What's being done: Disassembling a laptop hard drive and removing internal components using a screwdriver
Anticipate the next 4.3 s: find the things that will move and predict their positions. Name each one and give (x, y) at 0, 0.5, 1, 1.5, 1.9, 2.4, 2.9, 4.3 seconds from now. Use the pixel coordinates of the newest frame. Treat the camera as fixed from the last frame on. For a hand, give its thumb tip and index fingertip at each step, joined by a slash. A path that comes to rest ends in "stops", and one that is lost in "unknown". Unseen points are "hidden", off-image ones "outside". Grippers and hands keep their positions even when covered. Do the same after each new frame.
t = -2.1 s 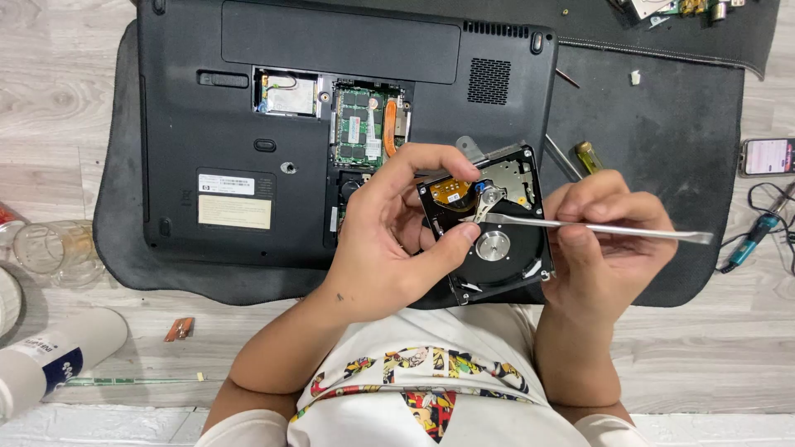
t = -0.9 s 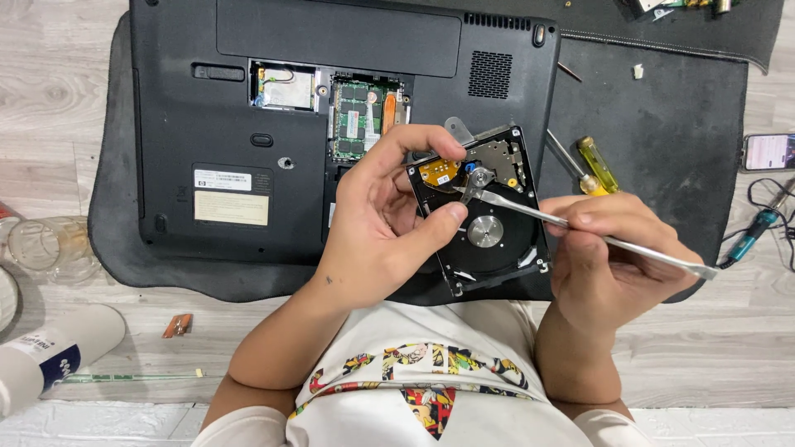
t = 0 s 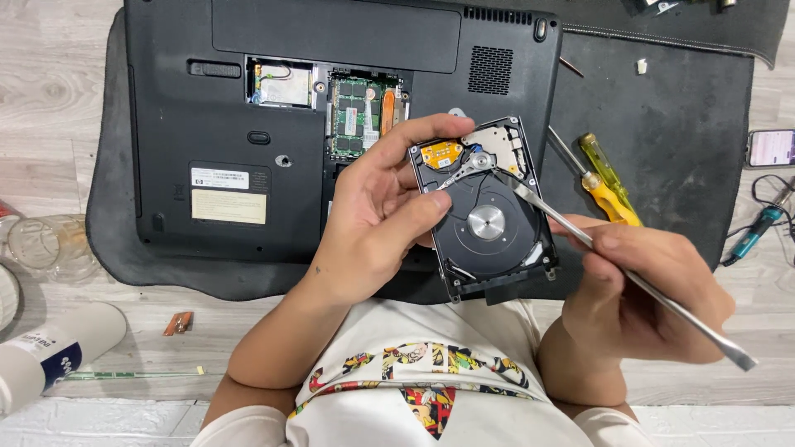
opened laptop hard drive: (483, 209) (500, 222) (504, 222) (504, 226) (501, 226) (493, 233) (487, 238) (488, 236)
long metal pry tool: (627, 271) (652, 282) (653, 284) (651, 289) (645, 282) (608, 291) (596, 299) (629, 311)
left hand: (447, 195)/(459, 129) (452, 202)/(485, 123) (448, 197)/(490, 125) (449, 202)/(493, 131) (453, 209)/(494, 130) (438, 218)/(495, 150) (431, 235)/(497, 162) (471, 221)/(494, 188)
right hand: (605, 261)/(612, 244) (632, 275)/(641, 259) (630, 275)/(642, 261) (629, 275)/(641, 265) (619, 271)/(628, 257) (600, 301)/(590, 271) (588, 301)/(568, 279) (620, 324)/(598, 295)

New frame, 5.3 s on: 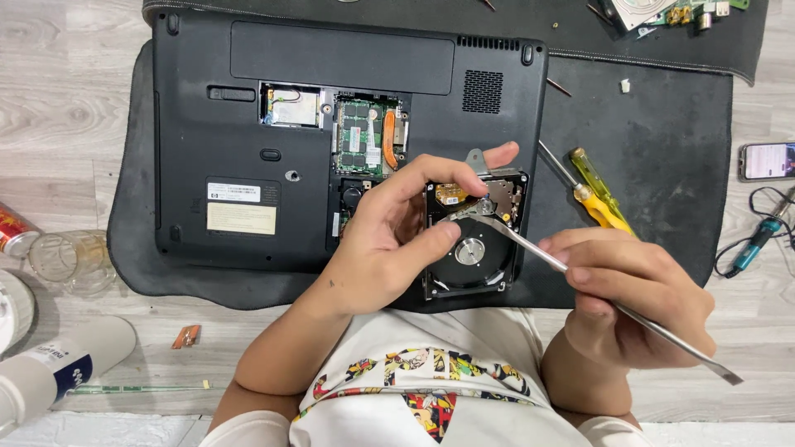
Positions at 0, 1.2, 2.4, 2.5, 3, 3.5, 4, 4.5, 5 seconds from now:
opened laptop hard drive: (472, 236) (485, 254) (475, 255) (476, 251) (476, 242) (472, 238) (458, 246) (456, 250) (457, 256)
long metal pry tool: (609, 298) (640, 330) (666, 313) (664, 314) (645, 309) (706, 247) (661, 160) (626, 160) (626, 160)
left hand: (463, 223)/(480, 197) (463, 234)/(492, 224) (458, 217)/(484, 211) (462, 221)/(484, 212) (469, 221)/(489, 206) (467, 217)/(478, 197) (457, 211)/(465, 188) (467, 216)/(481, 195) (472, 225)/(492, 205)
right hand: (599, 305)/(584, 275) (657, 354)/(624, 318) (670, 332)/(636, 293) (665, 327)/(633, 290) (638, 315)/(607, 274) (751, 291)/(720, 259) (650, 150)/(650, 140) (515, 268)/(524, 226) (512, 259)/(520, 231)

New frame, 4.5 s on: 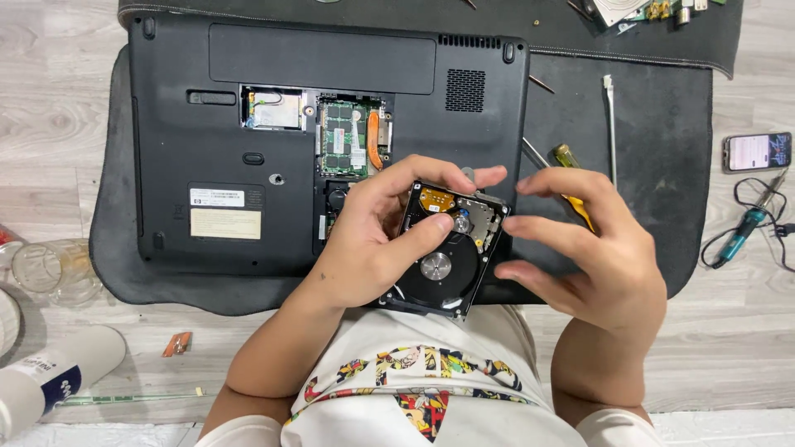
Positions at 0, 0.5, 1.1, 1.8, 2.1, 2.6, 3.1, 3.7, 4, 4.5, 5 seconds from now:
opened laptop hard drive: (443, 251) (444, 256) (440, 260) (428, 268) stops
left hand: (453, 216)/(466, 194) (459, 224)/(478, 205) (456, 225)/(477, 204) (442, 221)/(472, 212) (442, 222)/(475, 208) (443, 219)/(476, 208) (443, 219)/(477, 208) (447, 221)/(480, 208) (448, 219)/(482, 208) stops
right hand: (504, 266)/(512, 224) (501, 257)/(507, 229) (497, 267)/(504, 235) (493, 262)/(494, 247) (495, 261)/(494, 245) (492, 259)/(492, 246) (494, 255)/(487, 246) (514, 248)/(495, 266) (522, 249)/(478, 273) (501, 256)/(499, 247) (504, 264)/(506, 253)

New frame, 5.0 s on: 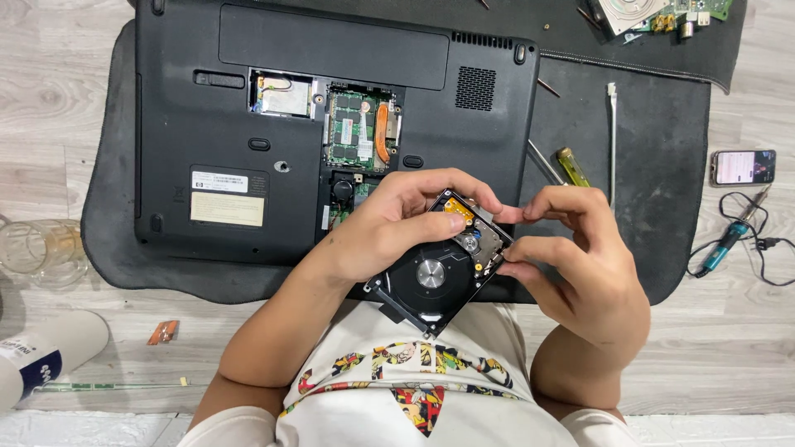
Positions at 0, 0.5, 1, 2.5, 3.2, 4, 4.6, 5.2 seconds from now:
opened laptop hard drive: (439, 262) (438, 263) (438, 262) (453, 257) (466, 240) (462, 232) (433, 227) (429, 229)
long metal pry tool: (612, 161) (612, 161) (612, 161) hidden hidden (616, 153) (604, 175) (650, 203)
left hand: (466, 217)/(496, 208) (467, 218)/(498, 210) (467, 220)/(498, 208) (476, 248)/(498, 219) (476, 244)/(499, 201) (479, 207)/(497, 156) (452, 197)/(458, 164) (447, 203)/(442, 170)
right hand: (509, 260)/(512, 250) (510, 259)/(507, 249) (507, 257)/(506, 248) (514, 249)/(513, 239) (514, 254)/(511, 232) (619, 165)/(615, 143) (593, 184)/(623, 133) (655, 241)/(623, 193)

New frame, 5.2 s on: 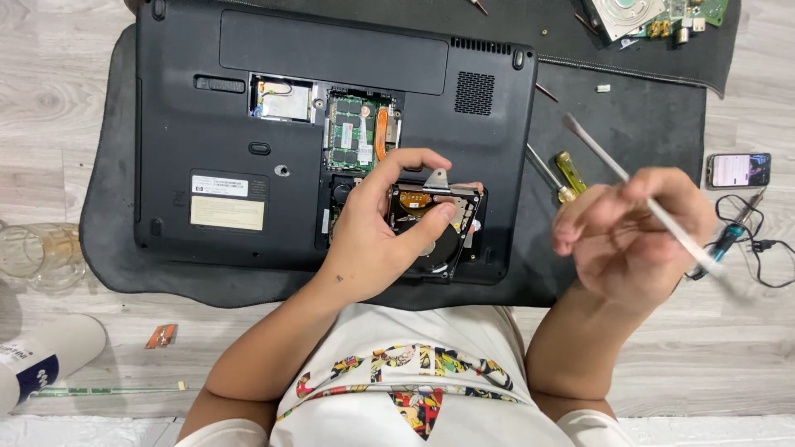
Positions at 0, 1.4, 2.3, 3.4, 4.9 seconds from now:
long metal pry tool: (652, 206) (563, 223) (572, 178) (606, 237) (586, 254)
left hand: (449, 206)/(444, 173) (456, 210)/(455, 176) (460, 220)/(460, 178) (444, 197)/(441, 153) (443, 187)/(441, 159)
right hand: (658, 244)/(625, 196) (556, 216)/(530, 218) (565, 187)/(540, 188) (569, 229)/(549, 222) (563, 246)/(539, 235)

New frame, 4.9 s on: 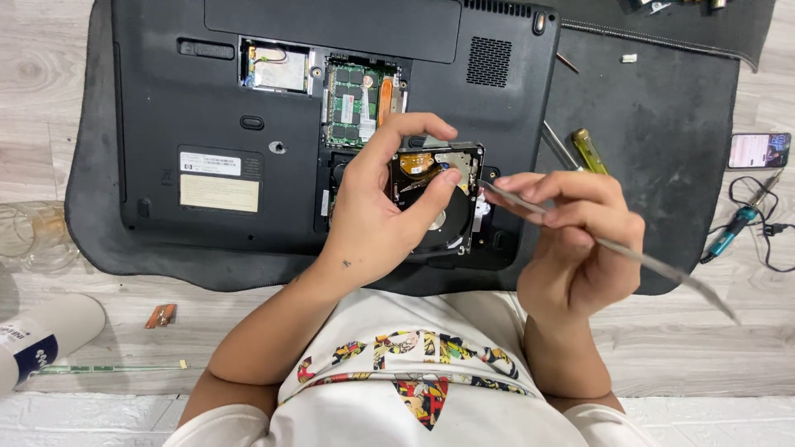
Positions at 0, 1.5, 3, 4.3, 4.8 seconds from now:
long metal pry tool: (609, 245) (594, 195) (580, 200) (616, 223) (602, 208)
left hand: (451, 168)/(449, 137) (449, 173)/(442, 141) (435, 171)/(429, 129) (455, 180)/(436, 153) (457, 182)/(438, 156)
right hand: (585, 236)/(555, 222) (593, 186)/(564, 189) (502, 180)/(505, 175) (587, 218)/(602, 214) (571, 198)/(589, 202)

